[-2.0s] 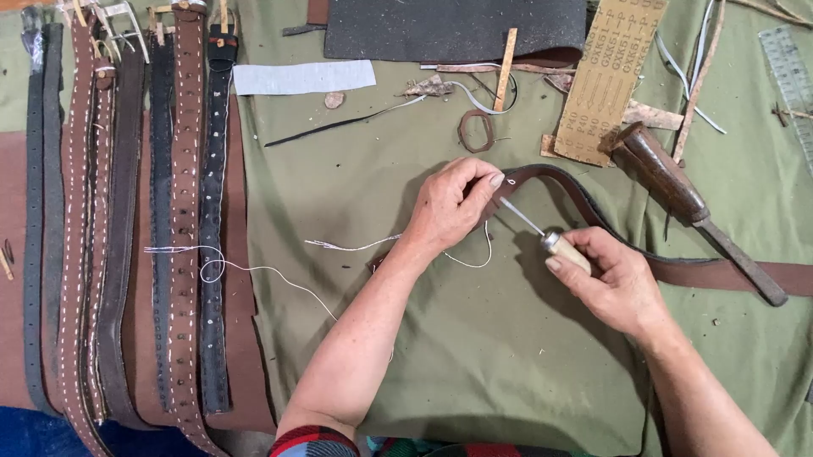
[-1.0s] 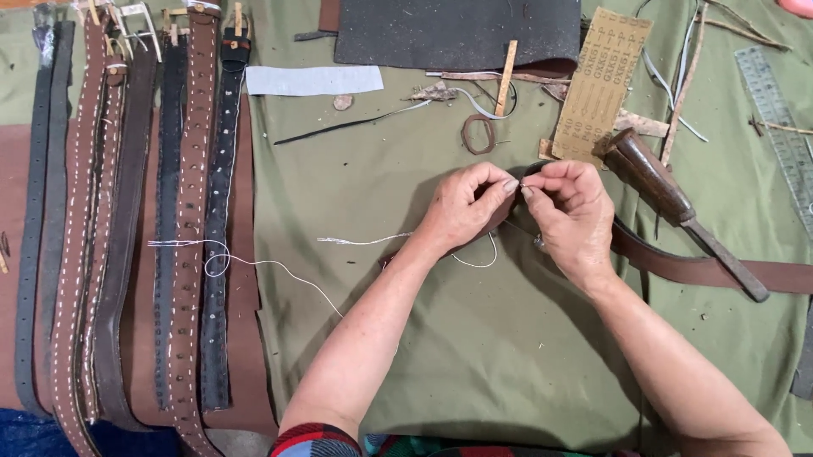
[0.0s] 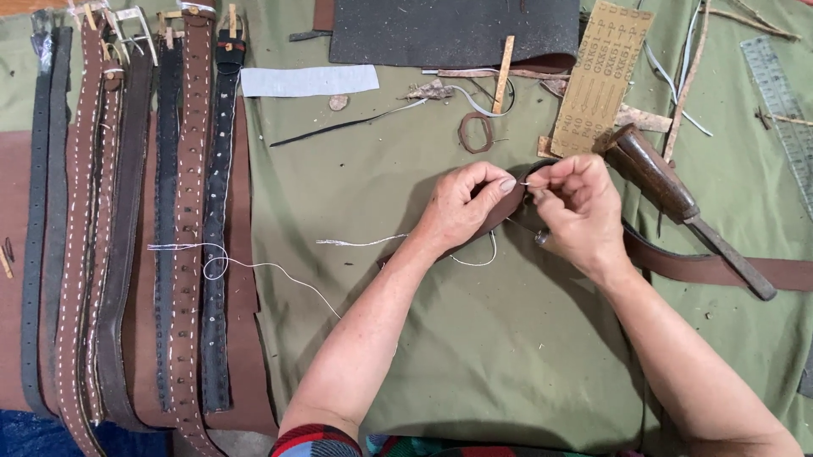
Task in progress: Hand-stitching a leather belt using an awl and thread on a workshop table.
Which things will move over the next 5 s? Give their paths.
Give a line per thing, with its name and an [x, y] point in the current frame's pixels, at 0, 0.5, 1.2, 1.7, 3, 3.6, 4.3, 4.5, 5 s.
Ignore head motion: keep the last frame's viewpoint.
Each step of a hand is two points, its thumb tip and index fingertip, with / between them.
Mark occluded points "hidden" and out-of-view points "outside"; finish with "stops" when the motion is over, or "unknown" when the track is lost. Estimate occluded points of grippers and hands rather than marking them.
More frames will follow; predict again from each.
brown leather belt strap: [628, 241] [630, 241] [627, 238] [618, 231] [625, 233] [547, 173] [626, 234] [626, 233] [634, 240]
right hand: [538, 192]/[554, 170] [539, 189]/[557, 173] [547, 187]/[547, 177] [529, 188]/[530, 181] [533, 197]/[542, 177] [573, 168]/[578, 163] [525, 194]/[542, 179] [536, 199]/[549, 185] [535, 206]/[548, 177]

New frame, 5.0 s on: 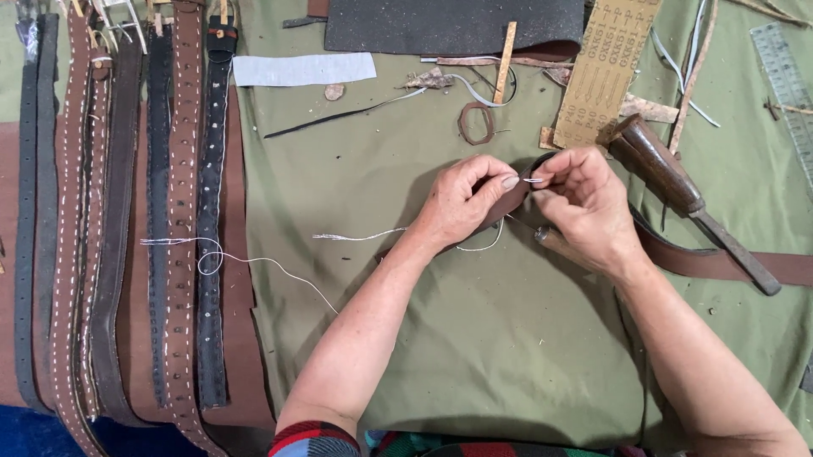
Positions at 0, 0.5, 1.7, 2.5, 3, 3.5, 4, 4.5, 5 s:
brown leather belt strap: [636, 231] [640, 232] [570, 166] [615, 231] [606, 212] [606, 208] [635, 201] [610, 204] [606, 198]
chisel with dark thick handle: [687, 201] [687, 201] [687, 201] [687, 201] [678, 168] [786, 131] [743, 167] stops
white stitching thread: [532, 180] [534, 182] [529, 171] [525, 218] [523, 210] [523, 212] [522, 204] stops
left hand: [512, 179]/[515, 179] [514, 181]/[517, 181] [501, 170]/[502, 179] [503, 203]/[502, 216] [499, 200]/[497, 210] [502, 204]/[507, 201] [500, 199]/[504, 198] [512, 234]/[508, 209] [505, 221]/[502, 212]
right hand: [535, 196]/[550, 167] [550, 185]/[555, 175] [588, 173]/[602, 152] [728, 236]/[764, 222] [674, 183]/[691, 136] [749, 145]/[767, 117] [533, 218]/[561, 173] [522, 211]/[539, 178] [542, 205]/[542, 189]

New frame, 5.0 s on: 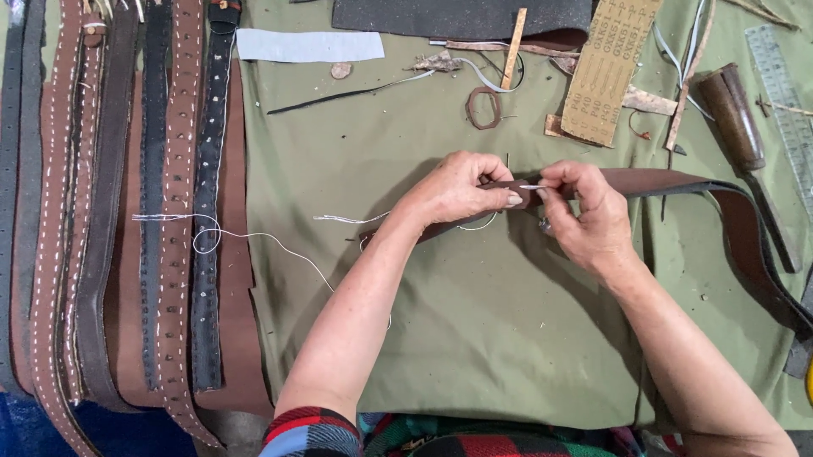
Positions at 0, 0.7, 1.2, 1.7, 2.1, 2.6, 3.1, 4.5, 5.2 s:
brown leather belt strap: [615, 182] [613, 181] [614, 181] [629, 179] [629, 178] [609, 179] [599, 184] [595, 190] [590, 190]
awl with pale wooden handle: [545, 226] [545, 226] [545, 226] [545, 226] [545, 226] [545, 226] [545, 226] [545, 226] [573, 248]
white stitching thread: [531, 187] [532, 188] [536, 188] [534, 191] [535, 196] [527, 202] [537, 210] hidden [656, 170]
left hand: [513, 204]/[510, 195] [516, 209]/[513, 196] [514, 206]/[511, 198] [514, 208]/[513, 198] [513, 207]/[511, 192] [511, 205]/[507, 193] [514, 201]/[500, 194] [505, 208]/[514, 199] [517, 173]/[480, 191]
right hand: [548, 191]/[549, 174] [533, 191]/[543, 170] [548, 190]/[548, 176] [545, 183]/[558, 167] [560, 199]/[555, 184] [541, 220]/[535, 213] [559, 241]/[575, 255] unknown

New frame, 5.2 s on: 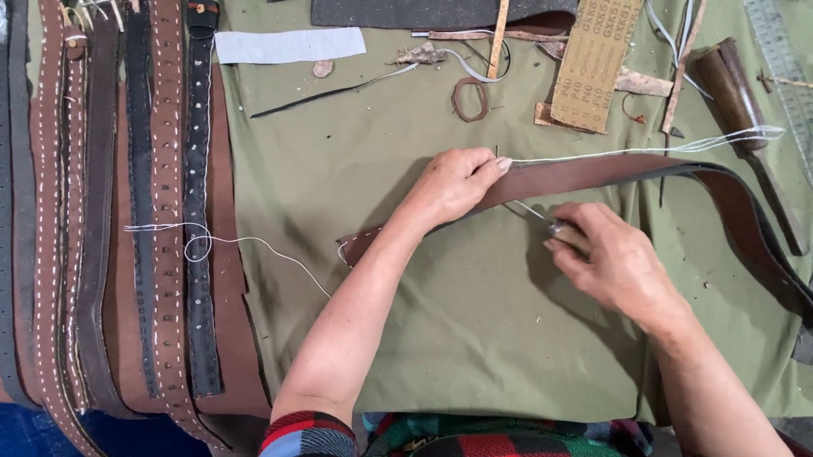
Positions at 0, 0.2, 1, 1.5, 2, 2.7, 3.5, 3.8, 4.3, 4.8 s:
brown leather belt strap: [581, 174] [584, 178] [587, 182] [586, 180] [605, 187] [617, 194] [673, 189] [672, 199] [659, 199] [655, 201]
awl with pale wooden handle: [567, 235] [576, 238] [578, 239] [570, 252] [563, 229] hidden hidden hidden hidden hidden
white stitching thread: [648, 150] [652, 151] [657, 152] [652, 152] [662, 153] [676, 154] [676, 151] [672, 150] [677, 146] [678, 146]
left hand: [505, 161]/[469, 181] [502, 159]/[466, 179] [515, 168]/[480, 187] [505, 174]/[494, 192] [517, 179]/[520, 183] [576, 227]/[581, 224] [584, 234]/[588, 236] [586, 229]/[585, 234] [594, 220]/[586, 239] [600, 221]/[588, 246]
right hand: [554, 249]/[554, 221] [561, 251]/[563, 227] [555, 247]/[562, 230] [549, 261]/[556, 245] [548, 243]/[561, 217] [550, 244]/[568, 216] [618, 241]/[614, 224] [613, 219]/[612, 238] [614, 219]/[594, 224] [613, 224]/[587, 216]

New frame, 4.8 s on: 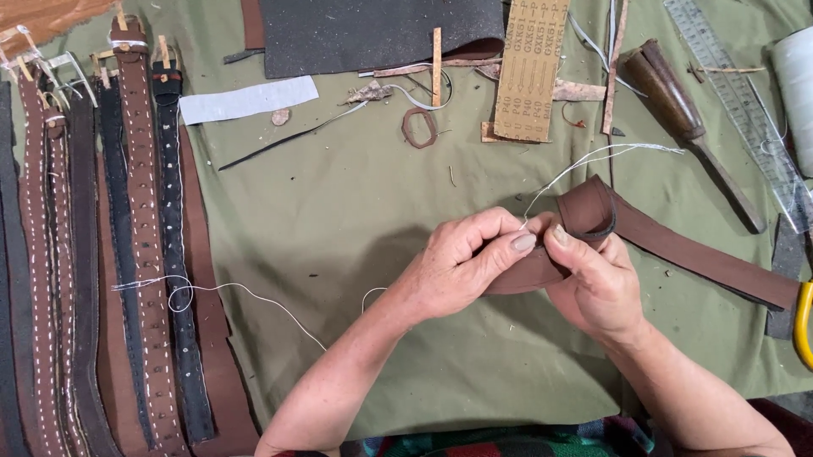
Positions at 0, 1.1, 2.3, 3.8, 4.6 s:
brown leather belt strap: [586, 208] [583, 202] [575, 211] [567, 207] [569, 204]
white stitching thread: [586, 159] [585, 135] [568, 149] [571, 148] [566, 141]
left hand: [529, 236]/[526, 259] [537, 225]/[525, 261] [527, 233]/[522, 256] [535, 274]/[513, 269] [537, 268]/[518, 264]
right hand: [559, 231]/[537, 226] [549, 232]/[534, 226] [543, 235]/[527, 250] [536, 218]/[521, 238] [539, 207]/[531, 235]

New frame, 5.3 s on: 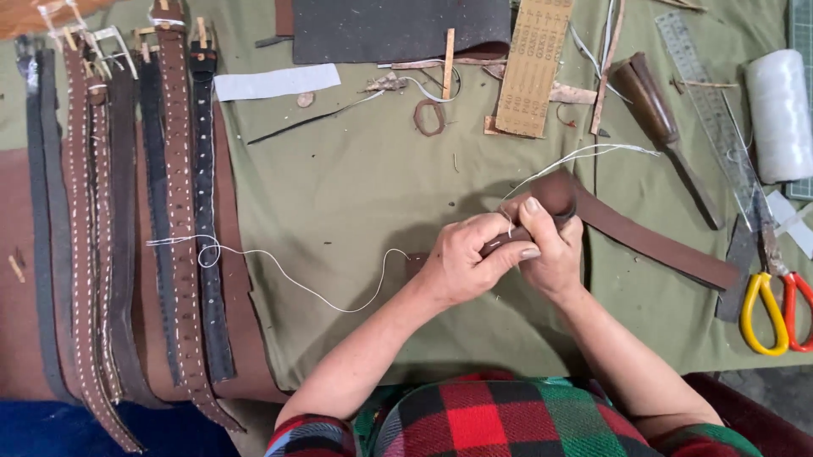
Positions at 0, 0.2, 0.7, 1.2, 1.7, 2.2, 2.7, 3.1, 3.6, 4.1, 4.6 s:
brown leather belt strap: [555, 194] [546, 192] [535, 180] [535, 170] [531, 183] [534, 190] [538, 193] [542, 198] [538, 197] [552, 197] [550, 204]
awl with pale wooden handle: hidden hidden hidden hidden hidden [525, 288] [526, 261] [539, 263] [522, 282] [529, 286] [533, 276]
white stitching thread: [568, 156] [574, 161] [553, 144] [549, 135] [569, 155] [585, 170] [545, 175] [564, 175] [569, 175] [547, 183] [550, 183]
left hand: [529, 244]/[509, 242] [522, 241]/[504, 239] [521, 230]/[495, 231] [513, 228]/[496, 231] [507, 235]/[491, 234] [478, 231]/[485, 242] [468, 235]/[464, 205] [470, 244]/[470, 223] [464, 240]/[465, 217] [477, 251]/[480, 221] [479, 252]/[480, 225]
right hand: [525, 195]/[512, 226] [532, 194]/[515, 232] [504, 189]/[500, 214] [498, 179]/[497, 206] [499, 187]/[496, 212] [535, 275]/[503, 294] [528, 278]/[530, 254] [531, 275]/[548, 251] [533, 273]/[517, 280] [543, 267]/[510, 291] [525, 283]/[530, 270]

